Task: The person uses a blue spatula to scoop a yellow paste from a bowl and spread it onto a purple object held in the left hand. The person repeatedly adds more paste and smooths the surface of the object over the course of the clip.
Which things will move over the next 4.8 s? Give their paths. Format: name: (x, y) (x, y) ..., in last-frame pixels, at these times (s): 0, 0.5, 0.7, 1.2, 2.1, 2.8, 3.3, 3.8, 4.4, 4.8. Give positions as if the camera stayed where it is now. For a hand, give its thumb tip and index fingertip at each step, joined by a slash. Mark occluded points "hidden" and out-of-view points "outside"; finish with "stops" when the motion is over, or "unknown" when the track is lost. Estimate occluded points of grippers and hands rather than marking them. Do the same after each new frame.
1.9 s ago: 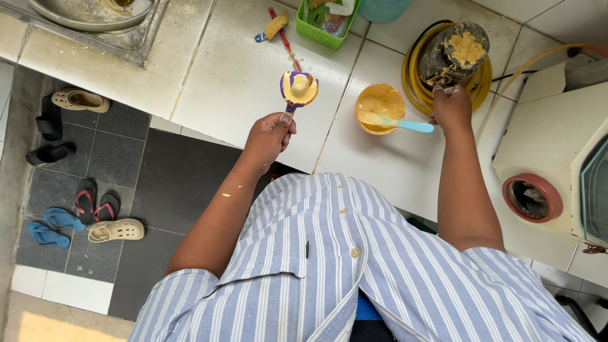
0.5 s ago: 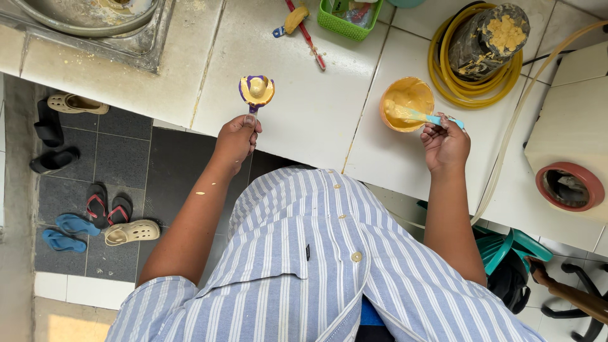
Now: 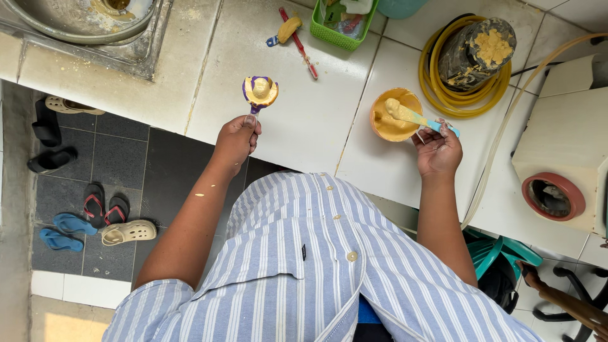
purple dental impression tray: (259, 92) (253, 84) (240, 88) (206, 61) (183, 14) (182, 7) (187, 12) (186, 11) (192, 18) (193, 27)
blue spatula: (423, 121) (407, 89) (383, 90) (327, 68) (246, 25) (240, 18) (261, 21) (265, 26) (252, 29) (258, 38)
orange mixing bowl: (396, 115) (384, 106) (360, 108) (310, 90) (236, 64) stops
left hand: (252, 117)/(258, 134) (249, 110)/(257, 128) (237, 113)/(246, 130) (202, 89)/(209, 106) (167, 42)/(169, 67) (163, 35)/(163, 58) (164, 36)/(164, 65) (164, 35)/(163, 64) (170, 40)/(166, 69) (170, 46)/(160, 71)
right hand: (445, 124)/(441, 120) (433, 87)/(430, 85) (405, 89)/(401, 84) (348, 70)/(346, 63) (237, 16)/(249, 17) (216, 6)/outside (246, 9)/(232, 3) (254, 14)/(236, 5) (230, 27)/(209, 9) (250, 45)/(209, 14)

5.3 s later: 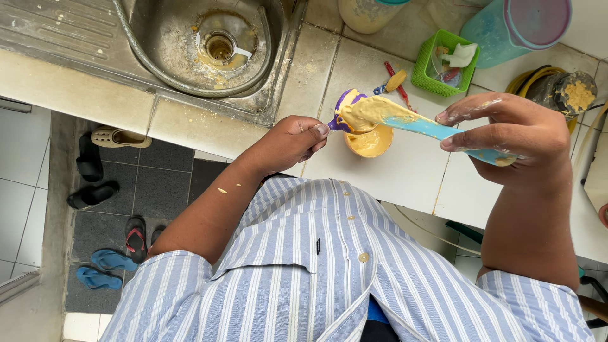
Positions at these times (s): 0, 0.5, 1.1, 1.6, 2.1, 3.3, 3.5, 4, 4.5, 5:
purple dental impression tray: (354, 112) (355, 109) (360, 109) (364, 112) (360, 113) (334, 100) (319, 108) (328, 103) (356, 117) (383, 126)
blue spatula: (433, 130) (458, 127) (464, 134) (475, 134) (460, 138) (459, 112) (397, 144) (388, 139) (452, 130) (434, 127)
left hand: (327, 127)/(313, 149) (326, 125)/(314, 149) (329, 125)/(315, 149) (331, 128)/(321, 151) (327, 131)/(316, 154) (315, 124)/(312, 145) (304, 127)/(302, 147) (310, 122)/(309, 143) (332, 131)/(325, 151) (362, 140)/(354, 157)
right hand: (448, 145)/(441, 137) (477, 148)/(480, 139) (470, 142)/(488, 147) (489, 144)/(506, 144) (481, 151)/(500, 150) (481, 104)/(487, 105) (401, 143)/(404, 143) (410, 137)/(405, 136) (485, 134)/(483, 132) (448, 123)/(456, 123)

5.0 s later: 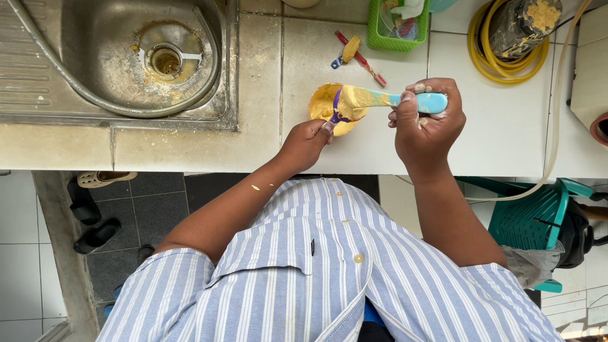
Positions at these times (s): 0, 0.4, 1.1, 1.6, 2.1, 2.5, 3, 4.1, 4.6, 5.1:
purple dental impression tray: (350, 105) (347, 104) (352, 107) (356, 109) (359, 110) (359, 117) (323, 98) (322, 106) (340, 111) (339, 111)
blue spatula: (393, 100) (382, 106) (399, 101) (410, 118) (437, 130) (413, 140) (382, 111) (412, 100) (385, 129) (384, 142)
left hand: (331, 124)/(328, 143) (330, 124)/(328, 142) (330, 124)/(326, 145) (323, 127)/(313, 150) (325, 128)/(316, 151) (330, 135)/(319, 157) (299, 118)/(296, 139) (298, 124)/(295, 145) (311, 131)/(303, 155) (312, 133)/(304, 156)
right hand: (406, 93)/(414, 91) (394, 102)/(403, 101) (418, 104)/(429, 103) (428, 138)/(441, 140) (456, 155)/(476, 149) (425, 159)/(446, 158) (396, 109)/(398, 104) (443, 110)/(443, 105) (405, 149)/(412, 151) (405, 166)/(413, 166)

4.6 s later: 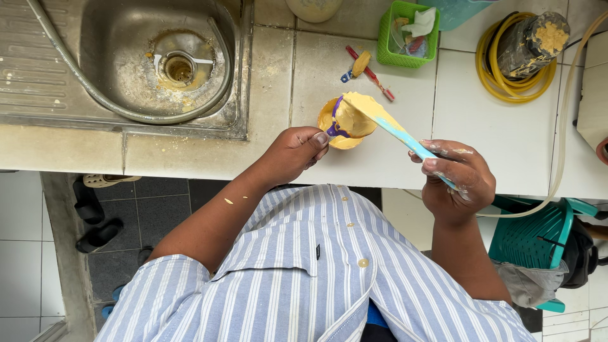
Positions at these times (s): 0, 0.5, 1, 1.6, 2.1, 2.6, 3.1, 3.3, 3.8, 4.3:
purple dental impression tray: (354, 116) (353, 116) (358, 121) (364, 128) (366, 130) (366, 131) (364, 127) (362, 135) (356, 136) (354, 128)
blue spatula: (401, 135) (400, 147) (443, 136) (432, 134) (434, 131) (455, 123) (454, 128) (465, 122) (420, 124) (440, 144)
left hand: (325, 135)/(317, 158) (326, 137)/(317, 160) (331, 141)/(324, 161) (338, 145)/(328, 164) (338, 147)/(327, 166) (336, 148)/(324, 170) (335, 147)/(323, 167) (328, 147)/(314, 167) (318, 143)/(299, 164) (315, 139)/(299, 161)
right hand: (420, 154)/(428, 157) (420, 172)/(429, 172) (487, 151)/(498, 149) (466, 137)/(480, 135) (474, 128)/(487, 128) (492, 123)/(500, 126) (496, 123)/(502, 129) (514, 120)/(514, 126) (457, 140)/(465, 139) (474, 164)/(487, 168)

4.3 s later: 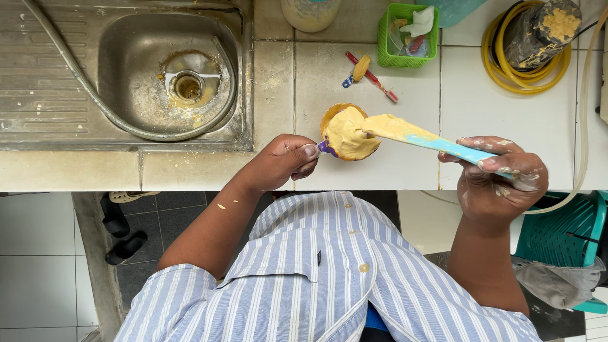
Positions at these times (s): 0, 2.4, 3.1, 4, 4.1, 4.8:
purple dental impression tray: (351, 134) (348, 98) (356, 93) (366, 86) (365, 88) (367, 99)
blue spatula: (435, 143) hidden (439, 82) (437, 109) (430, 107) (468, 101)
left hand: (313, 146)/(299, 168) (328, 121)/(331, 135) (332, 115)/(328, 135) (336, 111)/(327, 135) (335, 111)/(326, 135) (336, 122)/(328, 144)

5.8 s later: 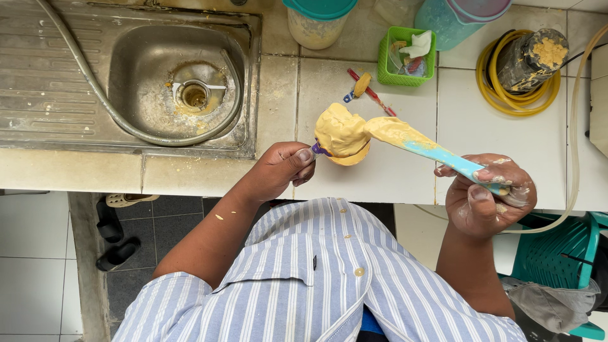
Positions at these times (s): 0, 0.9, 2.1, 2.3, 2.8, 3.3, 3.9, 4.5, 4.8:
purple dental impression tray: (341, 132) (314, 117) (330, 120) (341, 124) (338, 122) (339, 119) stops
blue spatula: (435, 152) (370, 139) (406, 127) (391, 140) (393, 148) (381, 158) (379, 158) (401, 162) (410, 166)
left hand: (307, 151)/(300, 173) (296, 137)/(292, 155) (308, 141)/(306, 157) (315, 142)/(311, 162) stops
right hand: (478, 181)/(482, 171) (391, 138)/(387, 136) (449, 143)/(442, 138) (428, 166)/(428, 158) (422, 177)/(428, 173) (403, 182)/(412, 186) (395, 184)/(400, 189) (416, 188)/(431, 191) (424, 195)/(441, 192)

